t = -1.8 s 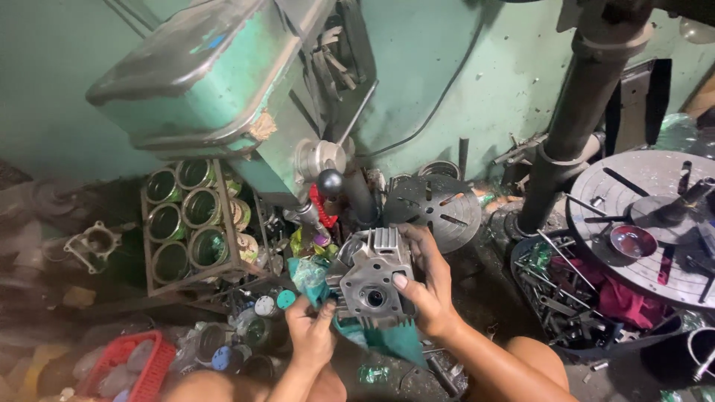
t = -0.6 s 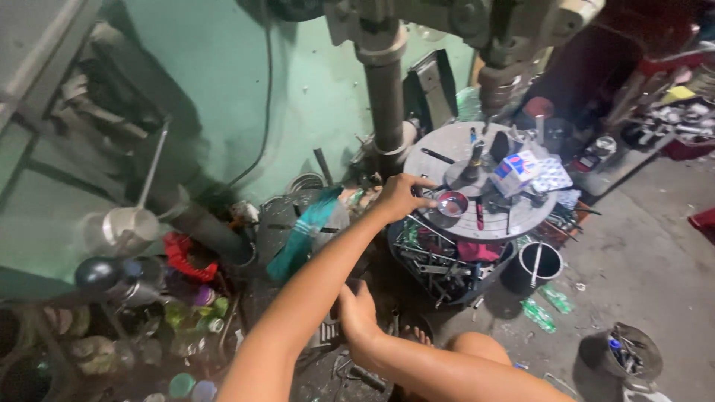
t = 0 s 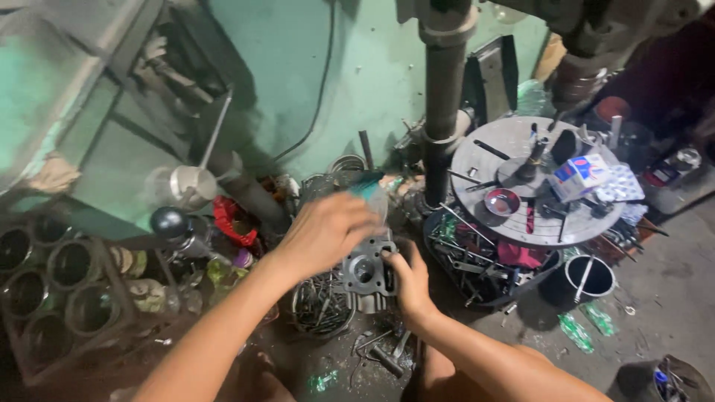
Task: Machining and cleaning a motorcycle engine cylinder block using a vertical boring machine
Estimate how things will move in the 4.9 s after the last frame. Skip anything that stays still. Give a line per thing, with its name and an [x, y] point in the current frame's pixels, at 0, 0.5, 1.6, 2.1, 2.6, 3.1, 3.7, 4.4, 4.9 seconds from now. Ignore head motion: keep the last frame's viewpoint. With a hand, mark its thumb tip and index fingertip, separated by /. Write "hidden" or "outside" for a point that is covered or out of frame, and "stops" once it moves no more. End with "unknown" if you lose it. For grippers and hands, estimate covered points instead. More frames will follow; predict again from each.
gray finned engine cylinder head: [366, 274] [346, 290] [330, 280] [329, 274] [326, 273] [325, 270] [335, 267] [392, 219] [423, 222]
left hand: [379, 228]/[379, 227] [318, 325]/[332, 313] [313, 314]/[319, 310] [309, 309]/[322, 289] [317, 300]/[317, 291] [320, 296]/[316, 290] [332, 320]/[324, 252] [362, 280]/[344, 254] [357, 357]/[352, 360]
right hand: [388, 257]/[388, 242] [371, 289]/[364, 246] [341, 287]/[345, 244] [346, 271]/[351, 237] [333, 271]/[345, 237] [327, 267]/[341, 236] [348, 240]/[351, 233] [413, 206]/[407, 207] [443, 209]/[435, 215]

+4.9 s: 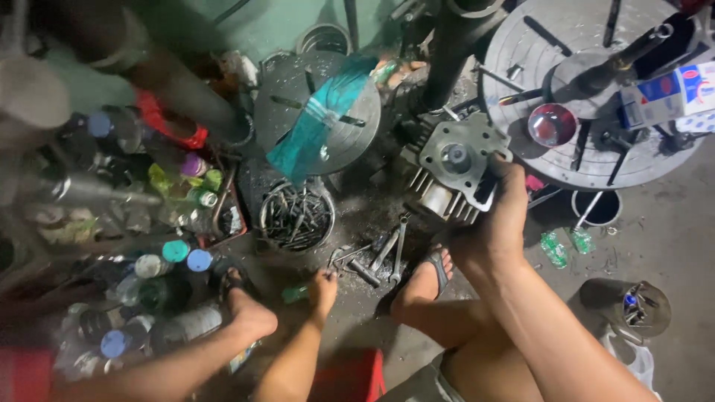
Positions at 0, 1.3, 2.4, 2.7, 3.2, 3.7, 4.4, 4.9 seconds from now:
gray finned engine cylinder head: [456, 165] [356, 235] [406, 210] [410, 214] [436, 223] [503, 302] outside outside
white plastic bag: [632, 363] [632, 363] [632, 363] [632, 363] [632, 363] [632, 363] outside outside
left hand: [336, 271]/[331, 273] [340, 236]/[337, 234] [397, 212]/[382, 189] [401, 213]/[383, 196] [425, 236]/[408, 210] [463, 290]/[464, 268] unknown
right hand: [496, 152]/[474, 154] [410, 213]/[412, 211] [419, 228]/[423, 218] [445, 210]/[459, 203] [455, 239]/[460, 228] [475, 321]/[528, 300] outside outside

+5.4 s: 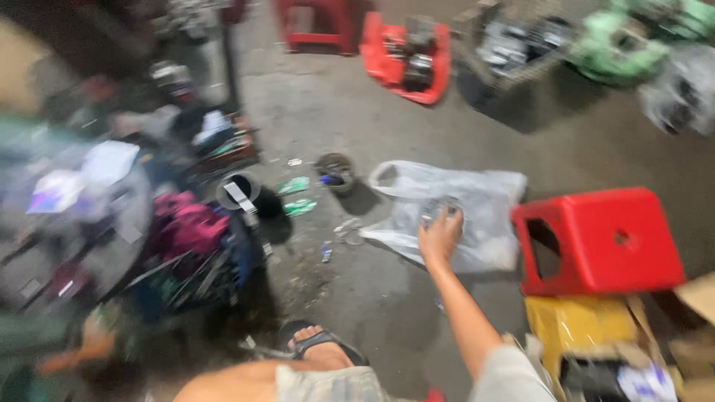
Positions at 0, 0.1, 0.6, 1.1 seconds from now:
left hand: outside/[284, 389] outside/[274, 390] outside outside
right hand: [420, 228]/[446, 210] [404, 245]/[427, 225] [200, 282]/[182, 274] outside

